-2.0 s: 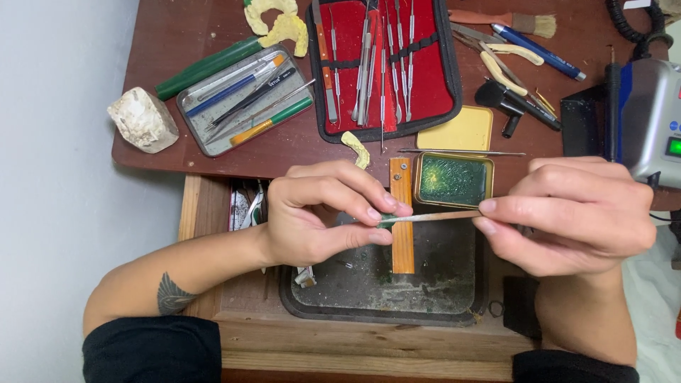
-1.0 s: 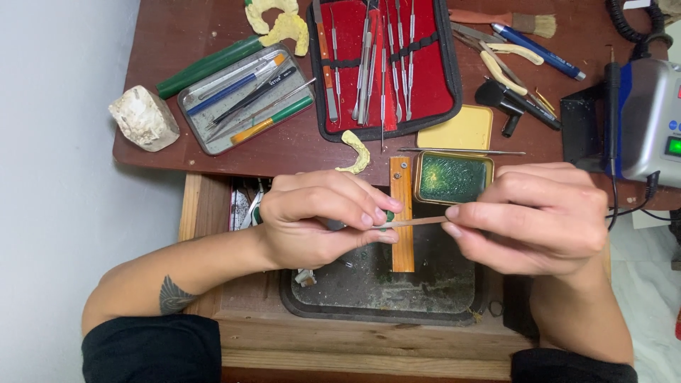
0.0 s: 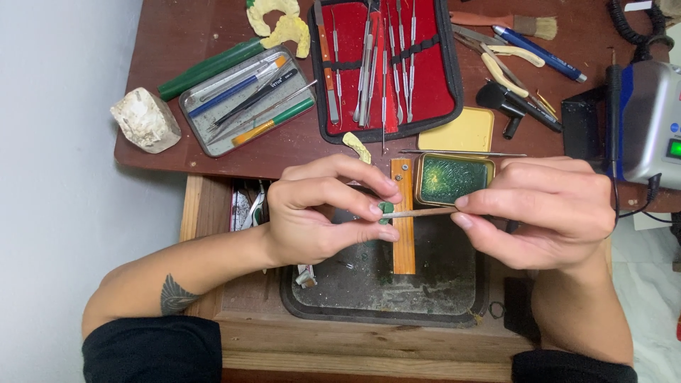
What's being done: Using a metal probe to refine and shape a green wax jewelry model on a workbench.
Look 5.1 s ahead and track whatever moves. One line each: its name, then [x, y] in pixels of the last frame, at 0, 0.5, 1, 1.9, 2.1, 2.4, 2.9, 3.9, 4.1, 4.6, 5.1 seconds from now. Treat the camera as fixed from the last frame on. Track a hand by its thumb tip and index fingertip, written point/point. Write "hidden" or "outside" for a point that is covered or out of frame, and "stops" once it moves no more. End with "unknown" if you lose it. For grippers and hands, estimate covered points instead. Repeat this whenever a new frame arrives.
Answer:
small green wax model: [386, 211] [383, 220] stops
thin pointed metal file: [428, 212] [424, 221] [434, 221] [439, 218] [444, 214] [433, 216] [413, 218] [419, 222] [433, 223] [418, 221] [423, 219]
right hand: [453, 209]/[465, 203] [446, 217]/[459, 211] [456, 217]/[468, 211] [461, 210]/[476, 206] [471, 208]/[484, 201] [459, 210]/[468, 206] [438, 213]/[443, 209] [444, 222]/[457, 213] [455, 218]/[468, 212] [441, 221]/[452, 211] [445, 216]/[454, 210]

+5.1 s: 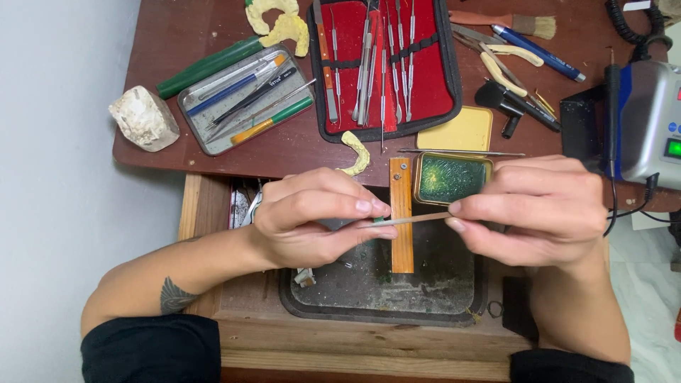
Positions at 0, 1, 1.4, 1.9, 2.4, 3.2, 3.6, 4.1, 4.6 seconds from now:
thin pointed metal file: [421, 218] [413, 224] [428, 223] [445, 222] [424, 223] [453, 215] [439, 222] [422, 222] [415, 220]
right hand: [443, 215]/[452, 209] [433, 223]/[446, 215] [451, 217]/[463, 212] [465, 218]/[481, 210] [443, 223]/[459, 212] [477, 210]/[491, 200] [460, 219]/[474, 209] [442, 222]/[456, 212] [437, 220]/[448, 210]

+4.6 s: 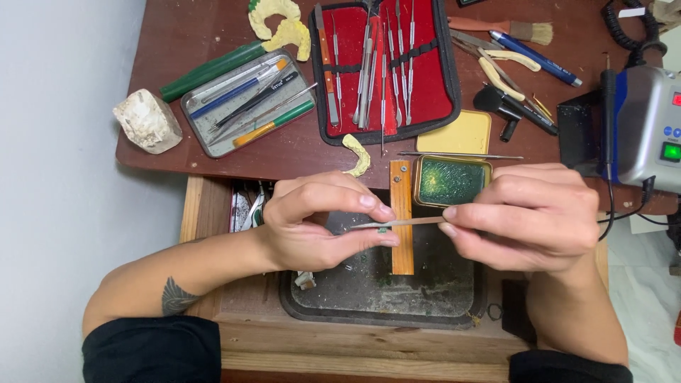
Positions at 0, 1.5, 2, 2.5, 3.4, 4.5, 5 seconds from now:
thin pointed metal file: [416, 221] [442, 222] [469, 221] [453, 225] [467, 225] [438, 228] [431, 228]
right hand: [437, 221]/[448, 211] [468, 217]/[481, 214] [495, 214]/[509, 210] [476, 221]/[489, 215] [495, 223]/[509, 210] [458, 223]/[474, 216] [454, 225]/[469, 218]

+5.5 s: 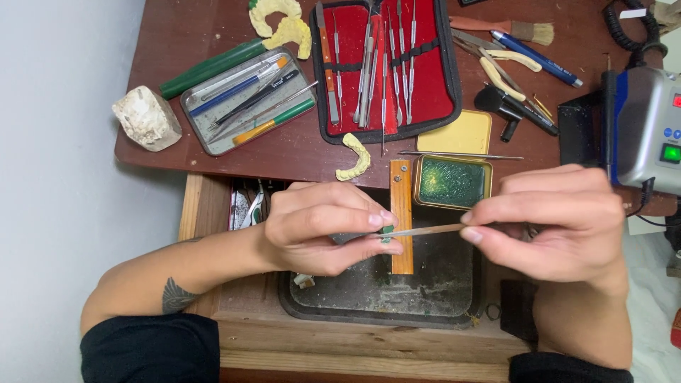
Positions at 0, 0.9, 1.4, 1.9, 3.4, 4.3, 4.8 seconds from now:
small green wax model: [387, 232] [383, 231] [385, 225] [386, 223] [382, 220] stops
thin pointed metal file: [433, 230] [445, 229] [422, 229] [427, 226] [447, 228] [426, 221] [442, 219]
left hand: [399, 250]/[379, 219] [397, 248]/[376, 237] [398, 245]/[373, 230] [400, 241]/[381, 228] [395, 238]/[375, 223] [395, 241]/[369, 229] [397, 240]/[369, 220]
right hand: [457, 227]/[468, 218] [471, 224]/[484, 215] [446, 229]/[453, 217] [452, 225]/[458, 220] [469, 225]/[470, 216] [445, 219]/[451, 214] [467, 216]/[475, 205]

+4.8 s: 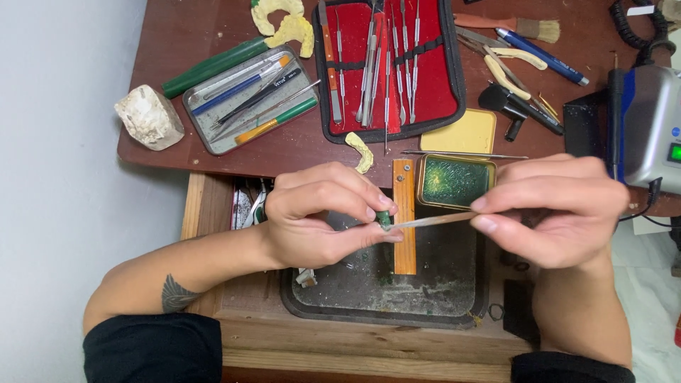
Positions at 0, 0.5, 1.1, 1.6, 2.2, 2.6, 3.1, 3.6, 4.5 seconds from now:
thin pointed metal file: [445, 219] [437, 225] [416, 230] [428, 228] [427, 227] [418, 224] [422, 223] [438, 226] [441, 225]
right hand: [470, 216]/[478, 205] [460, 224]/[470, 214] [439, 230]/[450, 220] [449, 224]/[463, 218] [450, 224]/[462, 218] [441, 227]/[452, 219] [445, 225]/[456, 217] [458, 224]/[473, 217] [462, 220]/[478, 215]

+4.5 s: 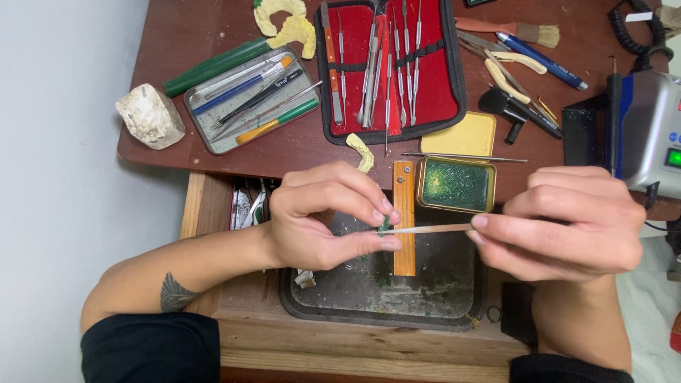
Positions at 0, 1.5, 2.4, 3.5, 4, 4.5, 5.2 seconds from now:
thin pointed metal file: [441, 228] [436, 233] [448, 221] [469, 222] [465, 223] [436, 229] [427, 231]
right hand: [462, 223]/[478, 218] [456, 230]/[471, 223] [470, 214]/[485, 206] [499, 215]/[510, 205] [492, 217]/[508, 205] [459, 226]/[474, 219] [449, 231]/[466, 220]

